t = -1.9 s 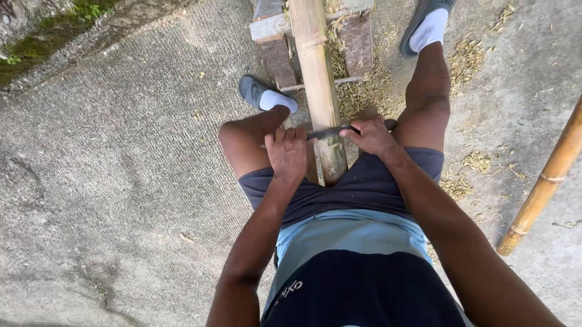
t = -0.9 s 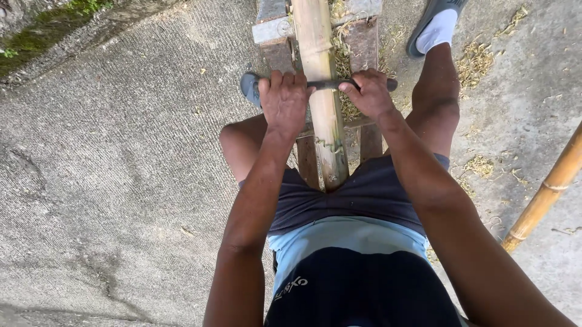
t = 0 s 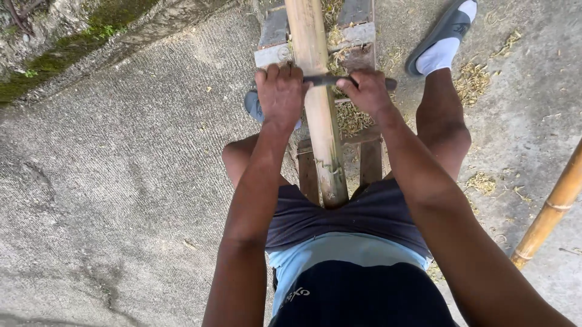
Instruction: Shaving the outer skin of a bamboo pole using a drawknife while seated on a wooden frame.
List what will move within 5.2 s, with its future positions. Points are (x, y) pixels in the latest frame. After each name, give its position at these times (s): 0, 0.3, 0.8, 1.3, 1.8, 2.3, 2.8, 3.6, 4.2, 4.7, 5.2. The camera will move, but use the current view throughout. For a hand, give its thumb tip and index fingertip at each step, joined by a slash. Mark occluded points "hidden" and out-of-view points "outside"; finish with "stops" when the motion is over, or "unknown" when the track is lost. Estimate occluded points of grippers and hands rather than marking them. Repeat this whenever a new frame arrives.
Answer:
long dark-handled knife: (327, 81) (320, 64) (331, 115) (334, 141) (329, 106) (336, 162) (332, 112) (336, 109) (343, 170) (342, 126) (346, 167)
left hand: (309, 87)/(296, 81) (305, 69)/(293, 61) (319, 118)/(309, 113) (315, 149)/(304, 144) (312, 114)/(298, 110) (315, 171)/(302, 167) (309, 121)/(296, 117) (309, 120)/(296, 117) (318, 180)/(305, 179) (314, 138)/(300, 135) (321, 180)/(307, 172)
right hand: (337, 84)/(350, 91) (332, 69)/(345, 75) (343, 117)/(357, 122) (345, 142)/(360, 143) (339, 105)/(351, 108) (345, 159)/(355, 157) (341, 111)/(352, 112) (339, 109)/(353, 109) (349, 171)/(359, 168) (347, 129)/(358, 128) (351, 166)/(359, 159)

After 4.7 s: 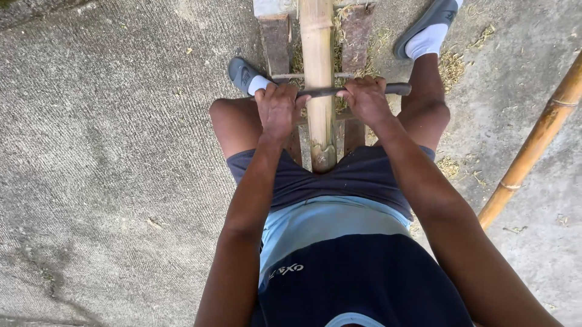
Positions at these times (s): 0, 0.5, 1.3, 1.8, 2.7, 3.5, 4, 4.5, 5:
long dark-handled knife: (335, 91) (336, 133) (335, 35) (339, 124) hidden (343, 133) (342, 19) (342, 73) (341, 121)
left hand: (309, 100)/(295, 96) (312, 143)/(299, 135) (311, 36)/(293, 31) (314, 131)/(300, 128) unknown
right hand: (339, 94)/(349, 96) (339, 134)/(346, 129) (338, 38)/(351, 38) (342, 127)/(353, 129) unknown

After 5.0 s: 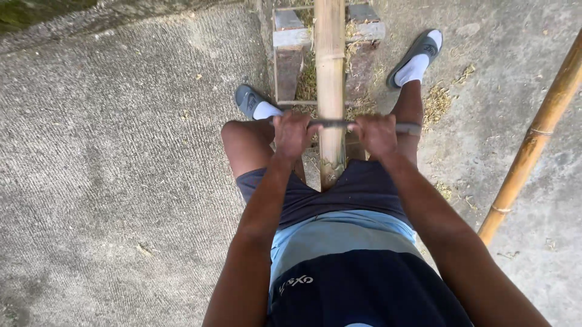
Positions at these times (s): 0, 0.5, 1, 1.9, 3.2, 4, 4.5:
long dark-handled knife: (347, 124) (354, 163) (383, 69) (373, 60) (359, 114) (352, 50) (348, 32)
pale shaved bamboo pole: (330, 94) (330, 94) (330, 80) (344, 78) (336, 80) stops
left hand: (323, 126)/(310, 126) (328, 167)/(314, 159) (353, 123)/(320, 105) (354, 112)/(348, 101) (332, 115)/(321, 111) (332, 45)/(314, 32) outside/(312, 8)
right hand: (348, 125)/(361, 129) (354, 164)/(363, 163) (390, 81)/(400, 89) (383, 72)/(390, 80) (359, 116)/(370, 116) (352, 52)/(366, 64) (354, 38)/(365, 47)

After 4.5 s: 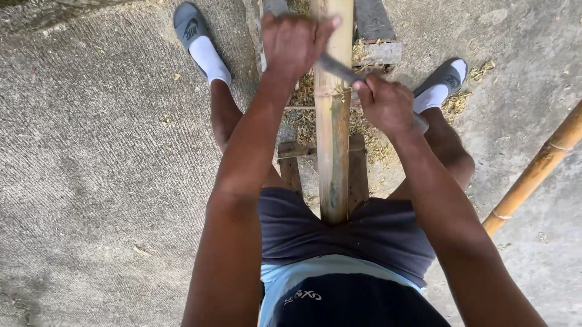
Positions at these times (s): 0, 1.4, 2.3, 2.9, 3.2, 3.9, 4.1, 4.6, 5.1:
long dark-handled knife: (349, 75) (349, 73) (353, 114) (354, 79) (357, 83) (352, 125) (339, 156) (350, 61) (349, 86)
left hand: (334, 24)/(307, 44) (342, 13)/(319, 37) (349, 36)/(325, 58) (348, 20)/(323, 42) (348, 17)/(327, 40) (344, 84)/(320, 87) (317, 112)/(302, 129) outside/(307, 24) (323, 32)/(308, 55)
right hand: (356, 84)/(368, 91) (358, 87)/(368, 98) (365, 114)/(373, 113) (364, 94)/(370, 95) (365, 95)/(375, 102) (358, 130)/(368, 138) (346, 159)/(358, 162) (359, 66)/(368, 73) (359, 90)/(374, 102)

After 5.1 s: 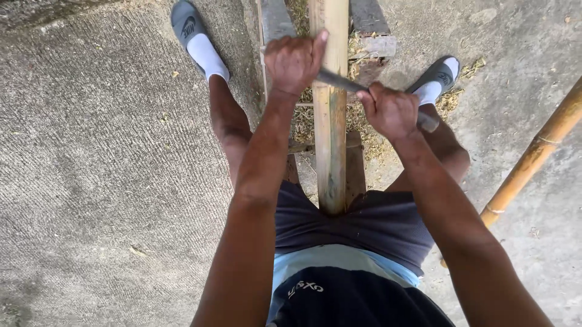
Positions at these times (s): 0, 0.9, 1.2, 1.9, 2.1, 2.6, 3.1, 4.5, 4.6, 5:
long dark-handled knife: (349, 86) (350, 127) (343, 119) (341, 103) (338, 89) (339, 89) (338, 96) (339, 86) (339, 88) (333, 98)
left hand: (323, 36)/(309, 58) (326, 91)/(303, 81) (293, 54)/(291, 67) (283, 5)/(290, 24) outside/(285, 4) (290, 1)/(294, 17) (279, 9)/(284, 16) (284, 7)/(292, 18) (286, 1)/(293, 14) (266, 14)/(277, 22)
right hand: (359, 91)/(374, 102) (374, 153)/(388, 142) (365, 153)/(377, 146) (364, 131)/(372, 124) (359, 122)/(368, 117) (356, 129)/(362, 125) (358, 131)/(365, 126) (359, 125)/(364, 118) (357, 124)/(362, 121) (355, 137)/(360, 130)

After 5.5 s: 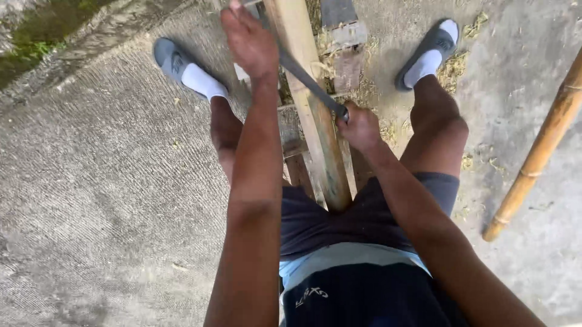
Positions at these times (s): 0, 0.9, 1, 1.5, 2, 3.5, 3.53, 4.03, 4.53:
long dark-handled knife: (309, 83) (316, 73) (312, 52) (314, 83) (311, 84) (315, 85) (316, 83) (309, 54) (308, 37)
left hand: (237, 21)/(249, 35) (242, 3)/(249, 3) (240, 2)/(244, 2) (231, 1)/(244, 14) outside (250, 1)/(255, 13) (252, 2)/(257, 13) outside outside
right hand: (342, 120)/(348, 117) (347, 119)/(352, 112) (345, 121)/(349, 114) (344, 108)/(348, 104) (345, 118)/(343, 115) (342, 120)/(345, 118) (342, 120)/(345, 117) (343, 98)/(345, 96) (336, 78)/(340, 74)

